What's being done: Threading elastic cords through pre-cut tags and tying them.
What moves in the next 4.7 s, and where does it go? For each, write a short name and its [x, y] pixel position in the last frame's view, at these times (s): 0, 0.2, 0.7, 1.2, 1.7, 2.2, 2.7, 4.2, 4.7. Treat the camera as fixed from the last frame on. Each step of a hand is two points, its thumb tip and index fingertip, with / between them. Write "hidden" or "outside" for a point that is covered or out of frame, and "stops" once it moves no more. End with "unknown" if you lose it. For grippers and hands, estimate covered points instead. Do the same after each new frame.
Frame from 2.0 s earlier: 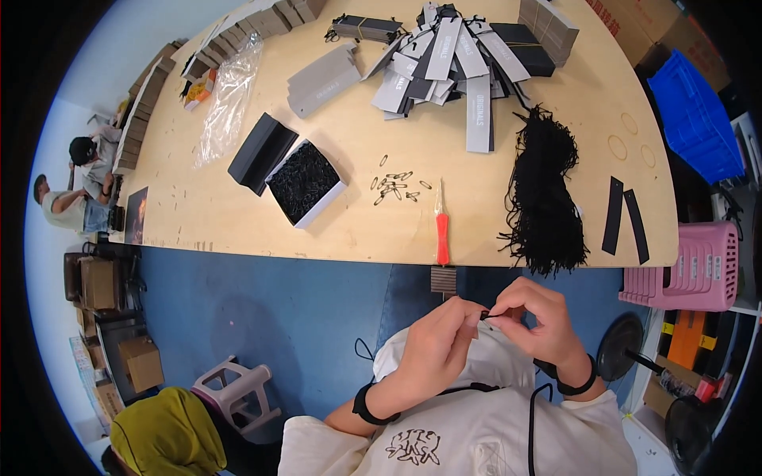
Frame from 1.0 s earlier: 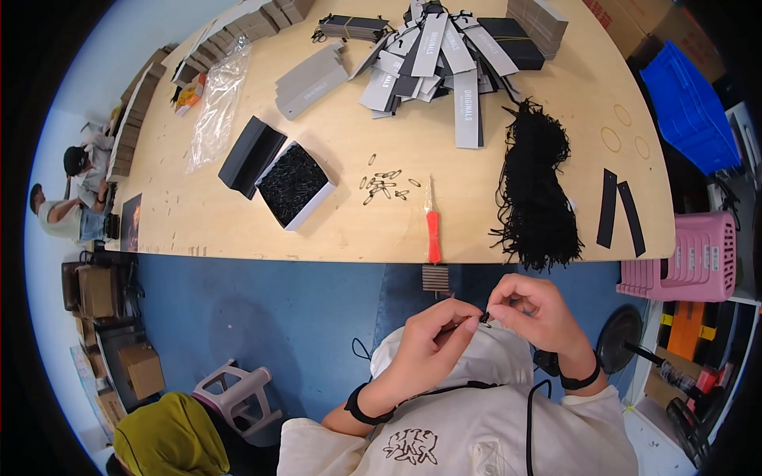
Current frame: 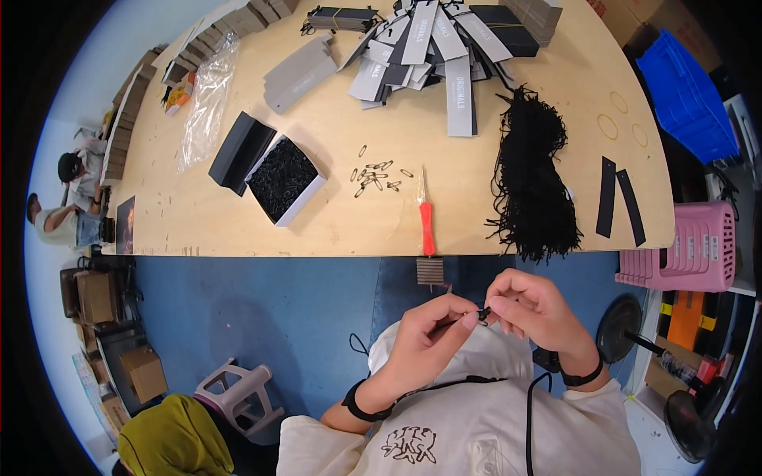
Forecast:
knotted black elastic cord: [483, 314] [485, 315] [490, 316] [490, 320] [491, 325] [489, 325] [494, 322] [495, 335] [495, 329]
left hand: [473, 318]/[478, 316] [471, 320]/[477, 320] [474, 321]/[485, 320] [474, 322]/[479, 325] [476, 325]/[483, 325] [475, 324]/[487, 323] [477, 322]/[483, 316] [479, 338]/[488, 328] [477, 333]/[482, 326]
right hand: [492, 304]/[488, 307] [494, 311]/[490, 307] [499, 316]/[498, 311] [500, 325]/[505, 315] [502, 330]/[507, 323] [507, 325]/[512, 315] [498, 329]/[506, 313] [507, 336]/[506, 328] [507, 336]/[505, 325]

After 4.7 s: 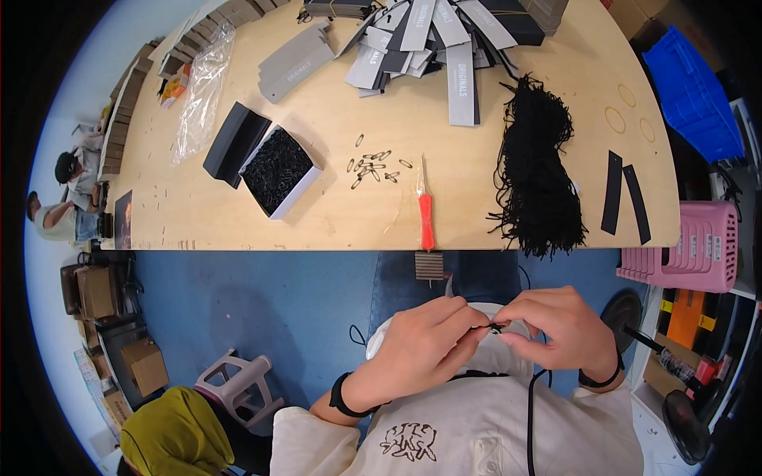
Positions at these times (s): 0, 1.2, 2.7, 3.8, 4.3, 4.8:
left hand: [477, 332]/[482, 324] [477, 334]/[481, 330] [482, 335]/[495, 336] [492, 328]/[506, 318] stops
right hand: [508, 335]/[506, 324] [507, 328]/[508, 321] [514, 330]/[516, 324] [512, 333]/[517, 321] [511, 336]/[520, 328] [515, 331]/[523, 322]

